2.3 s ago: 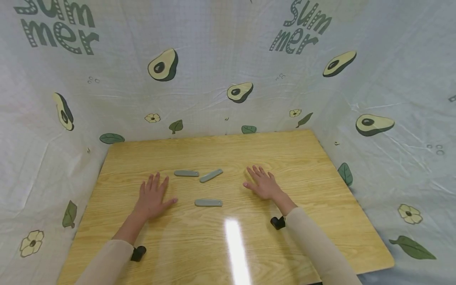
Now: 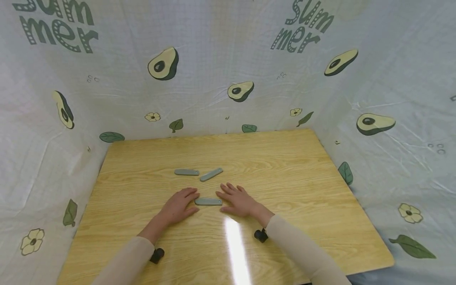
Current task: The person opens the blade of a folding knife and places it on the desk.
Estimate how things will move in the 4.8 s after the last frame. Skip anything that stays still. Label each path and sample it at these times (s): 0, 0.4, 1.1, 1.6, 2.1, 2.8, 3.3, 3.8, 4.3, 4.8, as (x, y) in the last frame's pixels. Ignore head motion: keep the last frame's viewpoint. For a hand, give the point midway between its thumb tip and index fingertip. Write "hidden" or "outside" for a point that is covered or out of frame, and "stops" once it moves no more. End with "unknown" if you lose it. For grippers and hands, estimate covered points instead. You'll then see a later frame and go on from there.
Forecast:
right hand: (219, 203) (218, 204) (222, 205) (221, 201) (219, 198) (219, 193) (216, 194) (210, 196) stops

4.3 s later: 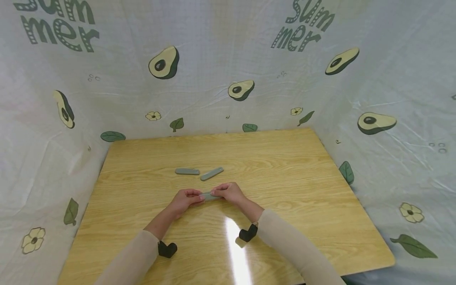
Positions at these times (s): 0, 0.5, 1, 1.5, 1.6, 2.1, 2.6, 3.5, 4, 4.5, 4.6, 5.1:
gray-green folding knife: (210, 196) (213, 200) (217, 203) (216, 202) (215, 203) (213, 200) (211, 190) stops
left hand: (203, 199) (202, 201) (205, 205) (203, 203) (201, 202) (194, 199) (190, 193) (189, 189) stops
right hand: (211, 195) (209, 194) (205, 198) (211, 188) (214, 184) (229, 185) (232, 189) (232, 185) stops

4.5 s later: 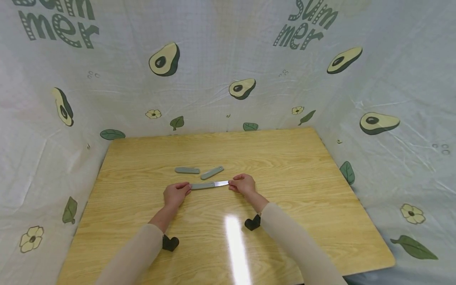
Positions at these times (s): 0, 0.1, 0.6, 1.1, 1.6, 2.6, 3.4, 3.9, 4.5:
left hand: (189, 186) (189, 186) (189, 186) (188, 186) (184, 182) (199, 178) stops
right hand: (232, 182) (232, 182) (231, 182) (232, 182) (235, 175) (223, 168) (225, 167) (224, 166) (218, 173)

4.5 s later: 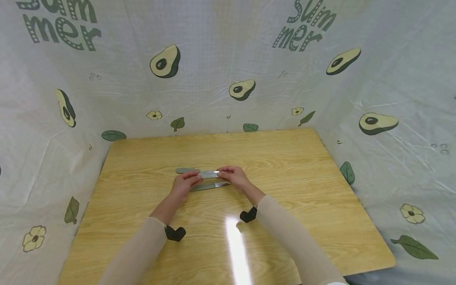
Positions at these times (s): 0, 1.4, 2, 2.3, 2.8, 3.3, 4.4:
gray-green folding knife: (209, 174) (211, 185) (213, 186) (215, 187) (216, 189) (213, 187) (211, 180)
left hand: (199, 176) (204, 185) (205, 187) (204, 188) (204, 190) (197, 188) (191, 183)
right hand: (219, 174) (209, 184) (211, 182) (216, 175) (211, 173) (227, 170) (230, 177)

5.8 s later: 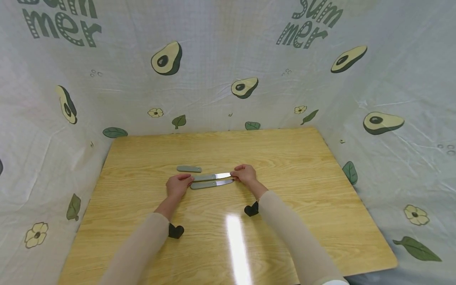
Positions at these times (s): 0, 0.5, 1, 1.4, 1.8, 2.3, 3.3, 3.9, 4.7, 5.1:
gray-green folding knife: (190, 169) (190, 169) (190, 169) (190, 169) (190, 169) (190, 169) (190, 170) (193, 167) (205, 166) (206, 167)
left hand: (191, 178) (190, 178) (189, 178) (189, 178) (184, 176) (174, 170) (177, 171) (179, 168) (194, 168) (196, 169)
right hand: (233, 173) (233, 173) (233, 174) (233, 174) (230, 170) (208, 168) (202, 170) (206, 166) (216, 164) (217, 164)

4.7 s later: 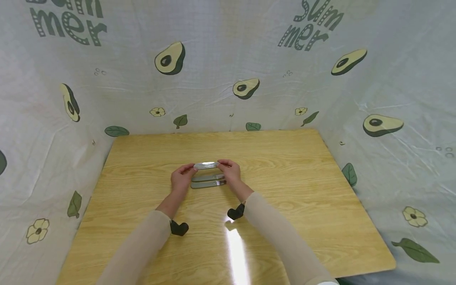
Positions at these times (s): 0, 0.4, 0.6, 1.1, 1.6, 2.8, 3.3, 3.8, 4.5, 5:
gray-green folding knife: (206, 165) (207, 166) (208, 169) (210, 173) (210, 177) (217, 182) (218, 182) (217, 182) (213, 173) (213, 173)
left hand: (195, 168) (197, 168) (201, 170) (203, 173) (205, 177) (207, 183) (207, 181) (202, 179) (193, 173) (193, 174)
right hand: (217, 163) (218, 164) (215, 167) (213, 172) (212, 175) (208, 177) (212, 171) (227, 165) (234, 172) (233, 172)

